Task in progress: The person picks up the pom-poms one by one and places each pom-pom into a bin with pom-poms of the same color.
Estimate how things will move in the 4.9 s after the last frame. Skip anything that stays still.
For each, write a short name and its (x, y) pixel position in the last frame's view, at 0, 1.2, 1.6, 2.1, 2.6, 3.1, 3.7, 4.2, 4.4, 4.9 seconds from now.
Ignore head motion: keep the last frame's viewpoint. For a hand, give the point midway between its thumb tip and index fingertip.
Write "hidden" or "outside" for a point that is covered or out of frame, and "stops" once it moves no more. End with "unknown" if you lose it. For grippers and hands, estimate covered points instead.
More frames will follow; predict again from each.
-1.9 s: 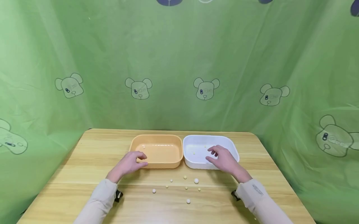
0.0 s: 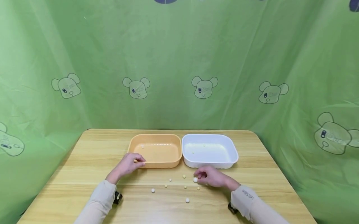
large white pom-pom: (195, 180) (196, 179) (196, 179) (196, 177) (195, 177) (194, 174) (192, 166) (190, 161) (188, 159) (184, 153)
right hand: (204, 178) (204, 179) (205, 179) (204, 178) (203, 178) (202, 175) (200, 167) (198, 162) (196, 160) (193, 154)

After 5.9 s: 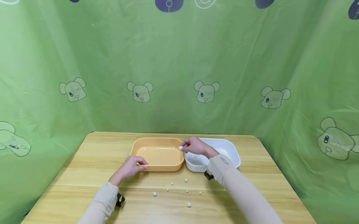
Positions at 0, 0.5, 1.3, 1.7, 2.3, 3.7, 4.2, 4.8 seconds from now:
large white pom-pom: (181, 147) (178, 146) (171, 148) stops
right hand: (190, 149) (187, 147) (186, 144) (188, 144) (195, 156) (200, 197) (197, 202) (197, 204)

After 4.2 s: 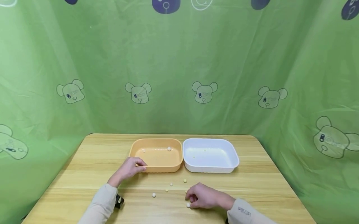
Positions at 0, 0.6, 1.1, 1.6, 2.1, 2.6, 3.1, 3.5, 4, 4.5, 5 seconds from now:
medium white pom-pom: (188, 205) (187, 204) (189, 203) (189, 197) (189, 191) (188, 181) (186, 171) (184, 162) (182, 156) (180, 154) (180, 153)
right hand: (196, 202) (196, 204) (196, 203) (197, 197) (197, 192) (196, 182) (193, 172) (192, 163) (190, 157) (188, 154) (188, 153)

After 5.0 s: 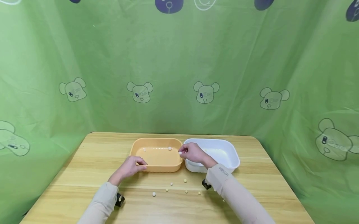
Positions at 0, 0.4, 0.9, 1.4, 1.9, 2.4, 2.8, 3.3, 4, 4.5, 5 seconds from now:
right hand: (188, 153) (188, 152) (187, 151) (185, 149) (186, 147) (189, 151) (187, 164) (184, 177) (180, 180) (180, 182) (180, 183)

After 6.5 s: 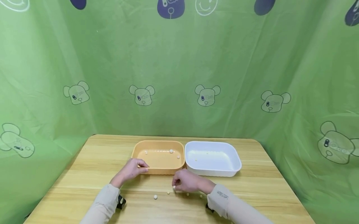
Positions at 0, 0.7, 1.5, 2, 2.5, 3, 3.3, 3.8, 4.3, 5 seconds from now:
small white pom-pom: (174, 187) (177, 182) (175, 174) (174, 169) (173, 165) (172, 162) (171, 161) (169, 157) (168, 155) (168, 154)
right hand: (183, 186) (186, 183) (184, 174) (182, 170) (181, 166) (180, 162) (180, 161) (178, 158) (177, 156) (177, 154)

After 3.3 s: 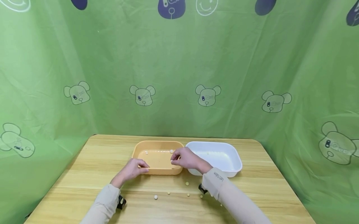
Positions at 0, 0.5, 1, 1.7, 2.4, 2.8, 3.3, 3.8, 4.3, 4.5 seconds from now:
small white pom-pom: (172, 161) (170, 157) (168, 155) (169, 154) (167, 157) hidden hidden hidden hidden hidden
right hand: (180, 161) (178, 158) (177, 156) (177, 154) (178, 152) (179, 157) (175, 173) (168, 187) (164, 193) (164, 194)

